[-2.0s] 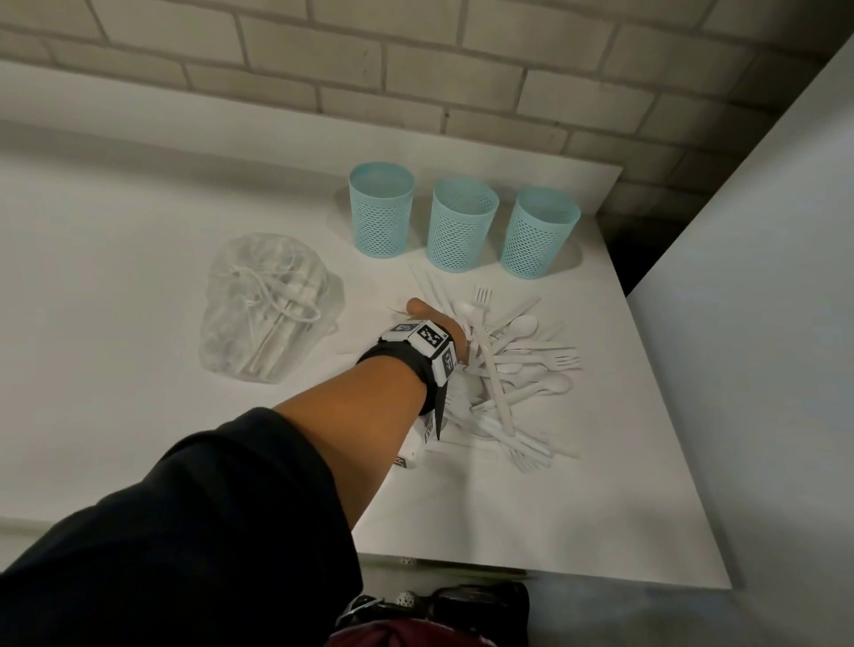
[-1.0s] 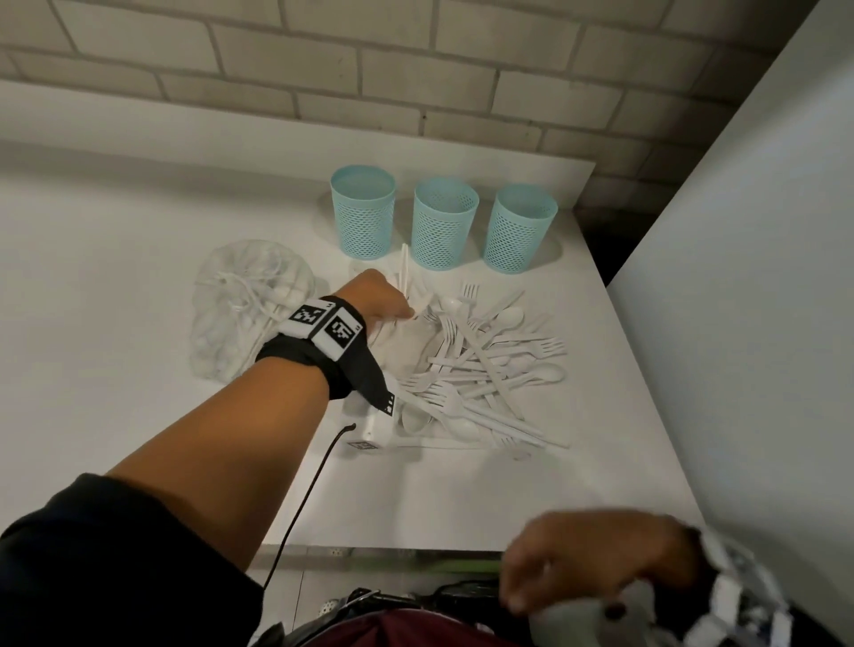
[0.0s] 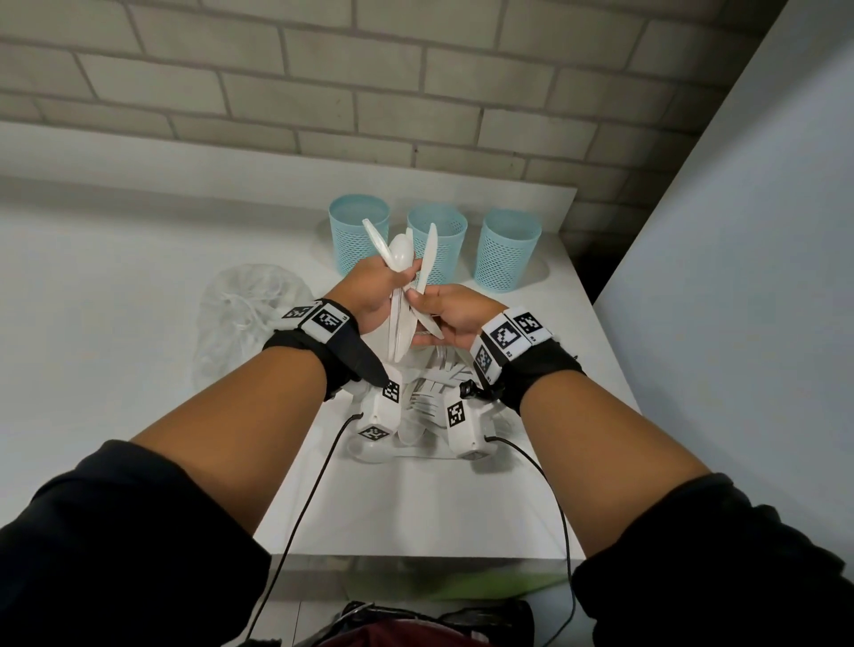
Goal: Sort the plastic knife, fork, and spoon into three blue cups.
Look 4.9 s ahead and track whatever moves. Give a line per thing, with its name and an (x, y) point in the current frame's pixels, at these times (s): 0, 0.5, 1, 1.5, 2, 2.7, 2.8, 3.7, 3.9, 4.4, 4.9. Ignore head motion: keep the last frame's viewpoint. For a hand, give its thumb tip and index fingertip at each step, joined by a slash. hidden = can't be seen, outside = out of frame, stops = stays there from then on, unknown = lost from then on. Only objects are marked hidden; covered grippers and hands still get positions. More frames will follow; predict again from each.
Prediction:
white plastic spoon: (399, 273) (411, 264) (417, 272) (372, 266) (389, 263) (382, 260) (383, 260) (393, 277) (397, 290) (358, 277) (330, 238)
bunch of white plastic knives: (424, 267) (440, 258) (475, 263) (497, 266) (453, 303) (474, 287) (467, 291) (471, 263) (458, 257) (400, 239) (391, 146)
white plastic knife: (398, 272) (409, 281) (416, 282) (378, 269) (399, 272) (399, 268) (400, 268) (448, 270) hidden hidden hidden
left hand: (416, 273)/(426, 262) (425, 284)/(441, 283) (432, 284)/(444, 285) (394, 264)/(398, 265) (409, 270)/(414, 265) (409, 265)/(408, 263) (409, 264)/(410, 262) (413, 291)/(421, 286) (413, 282)/(434, 297) (365, 262)/(389, 272) (337, 229)/(355, 243)
right hand: (405, 291)/(395, 302) (427, 273)/(414, 290) (446, 253)/(450, 269) (459, 268)/(468, 276) (429, 281)/(436, 331) (448, 275)/(452, 290) (437, 279)/(439, 301) (470, 249)/(456, 254) (450, 245)/(445, 239) (387, 229)/(384, 230) (381, 152)/(377, 148)

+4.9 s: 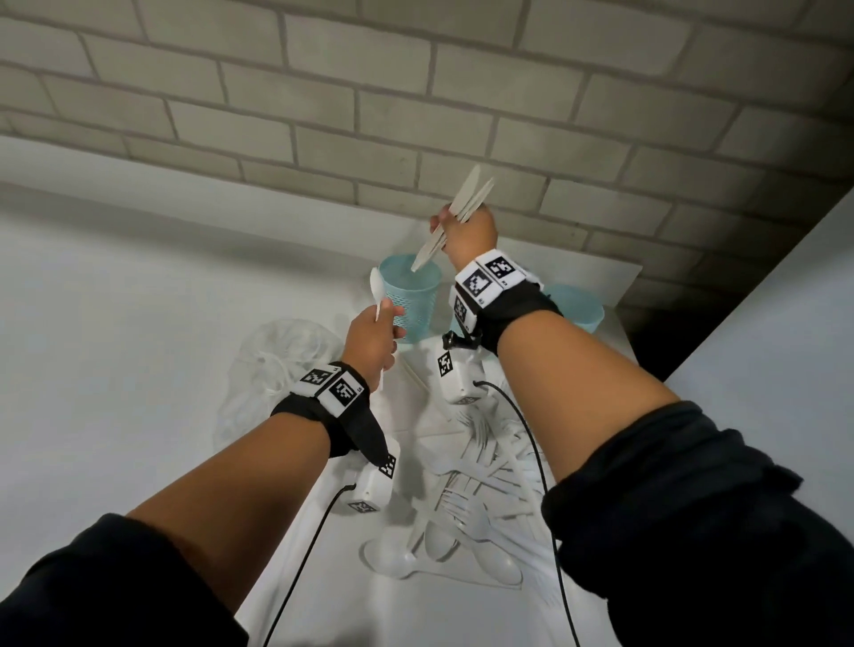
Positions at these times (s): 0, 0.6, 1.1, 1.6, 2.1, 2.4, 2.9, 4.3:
white plastic spoon: (378, 304) (410, 296) (515, 330) (576, 308) (582, 301) (600, 319) stops
bunch of white plastic knives: (454, 216) (435, 274) stops
bunch of mixed white cutlery: hidden hidden hidden hidden hidden hidden (477, 442) (426, 368)
left hand: (386, 296)/(402, 310) (406, 304)/(421, 305) (505, 338)/(513, 352) (485, 365)/(490, 370) (468, 432)/(444, 361) (459, 436)/(436, 368) (495, 494)/(444, 419) (435, 338)/(436, 343)
right hand: (442, 220)/(439, 217) (445, 229)/(454, 222) (499, 315)/(509, 302) (604, 282)/(608, 281) (611, 273)/(619, 264) (528, 371)/(525, 371) (498, 492)/(488, 398) (516, 311)/(514, 312)

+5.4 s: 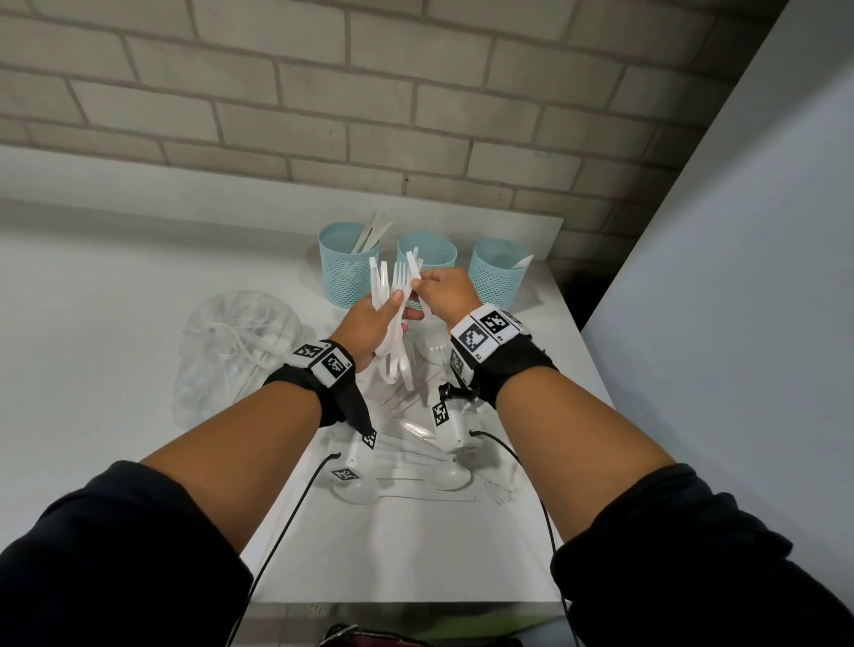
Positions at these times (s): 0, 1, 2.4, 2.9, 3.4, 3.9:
bunch of mixed white cutlery: (394, 320) (381, 322) (394, 332) (389, 331) (377, 332) (371, 322)
bunch of white plastic forks: hidden (427, 290) (456, 302) (458, 280) (475, 283) (463, 251)
left hand: (401, 290)/(413, 287) (395, 297)/(398, 296) (424, 325)/(432, 311) (420, 323)/(426, 317) (401, 314)/(405, 311) (385, 295)/(394, 286)
right hand: (415, 284)/(405, 295) (430, 301)/(418, 297) (425, 285)/(425, 289) (450, 267)/(434, 271) (466, 262)/(467, 265) (455, 220)/(436, 243)

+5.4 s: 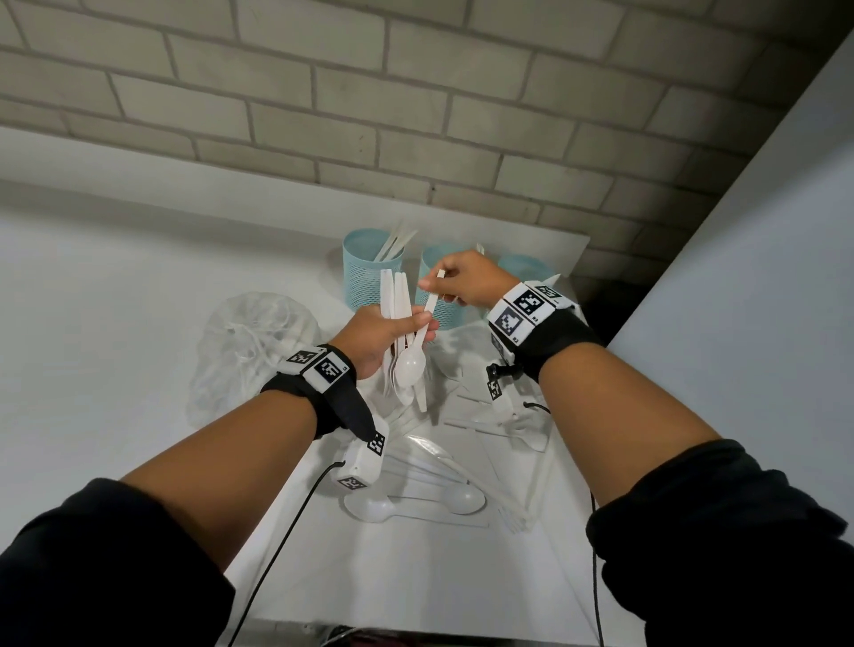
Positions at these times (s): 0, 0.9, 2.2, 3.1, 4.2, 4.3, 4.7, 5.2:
bunch of mixed white cutlery: (402, 336) (383, 314) (414, 344) (408, 337) (409, 307) (410, 309) (407, 309) (400, 313)
bunch of white plastic spoons: (419, 334) (445, 286) (502, 280) (461, 284) (572, 205) (570, 207) (563, 219) (531, 259)
left hand: (427, 316)/(430, 309) (376, 269)/(392, 277) (432, 311)/(442, 316) (426, 326)/(429, 318) (403, 268)/(423, 273) (406, 268)/(426, 274) (412, 274)/(428, 267) (396, 275)/(400, 262)
right hand: (418, 281)/(425, 286) (423, 315)/(438, 309) (483, 289)/(478, 284) (456, 280)/(449, 291) (570, 204)/(566, 203) (567, 214)/(563, 213) (536, 242)/(554, 224) (546, 225)/(555, 205)

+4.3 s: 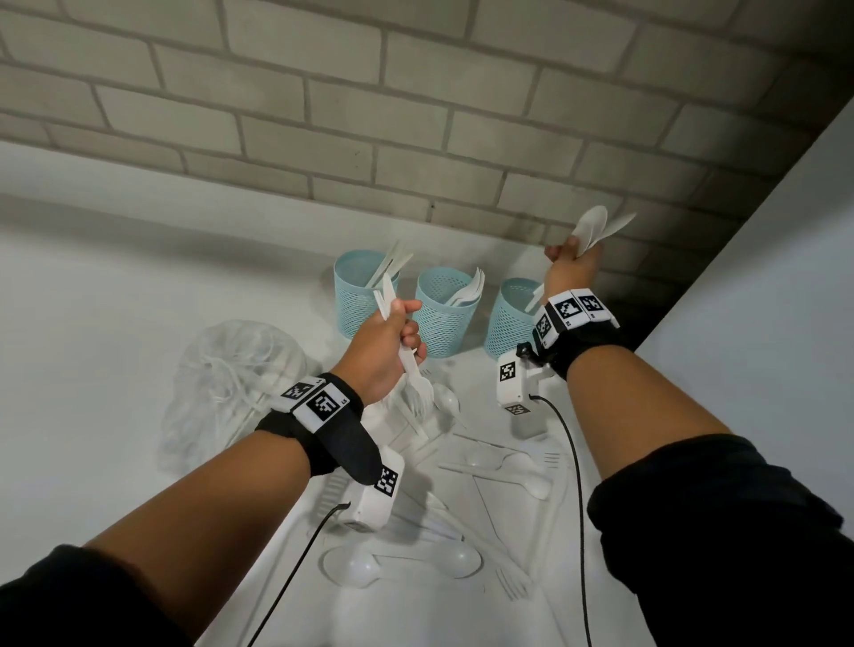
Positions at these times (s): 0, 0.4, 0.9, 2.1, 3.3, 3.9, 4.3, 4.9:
bunch of mixed white cutlery: (403, 344) (401, 344) (392, 348) (347, 344) hidden hidden hidden hidden
bunch of white plastic spoons: (580, 243) (573, 254) (542, 302) stops
white plastic knife: hidden (400, 336) (390, 337) (425, 250) (397, 271) stops
white plastic fork: hidden hidden (397, 360) (351, 347) (416, 313) (458, 289) (458, 289) hidden
left hand: (400, 299)/(422, 306) (406, 306)/(424, 299) (389, 307)/(394, 293) (317, 292)/(350, 291) (377, 305)/(390, 315) (387, 360)/(369, 360) (374, 367)/(375, 374) (390, 404)/(391, 406)
right hand: (576, 239)/(571, 238) (541, 268)/(561, 249) (553, 253)/(562, 231) (410, 274)/(415, 262) (431, 313)/(429, 303) (471, 258)/(481, 244) (391, 377)/(406, 367) (411, 429)/(405, 419)

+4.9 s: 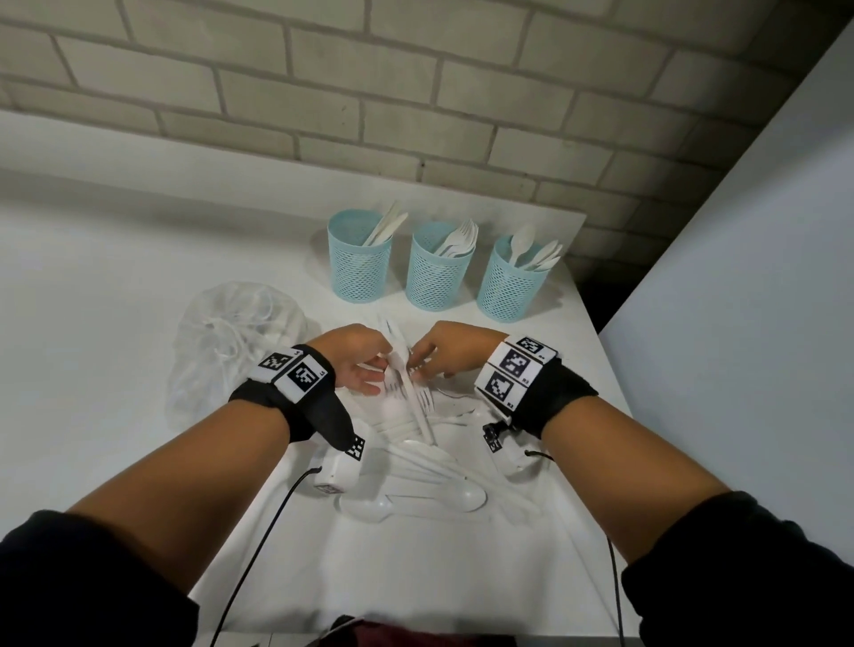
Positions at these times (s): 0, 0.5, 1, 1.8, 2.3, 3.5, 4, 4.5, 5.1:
pile of white plastic cutlery: (424, 440) (424, 440) (443, 447) (419, 374) (466, 349) (462, 312) (447, 309) (432, 300) (428, 304)
white plastic spoon: hidden (395, 511) (395, 511) (395, 511) (399, 494) (402, 318) (415, 312) (409, 298) (408, 289)
left hand: (391, 357)/(393, 358) (398, 461)/(365, 361) (380, 497)/(370, 391) (429, 396)/(411, 368) (418, 487)/(386, 469) (417, 295)/(425, 309) (448, 322)/(455, 303) (438, 309)/(452, 308) (436, 305)/(451, 308)
right hand: (413, 379)/(406, 371) (507, 373)/(526, 365) (488, 449)/(531, 452) (415, 415)/(425, 365) (449, 336)/(442, 326) (443, 296)/(436, 298) (432, 283)/(418, 289) (432, 275)/(415, 275) (453, 255)/(440, 260)

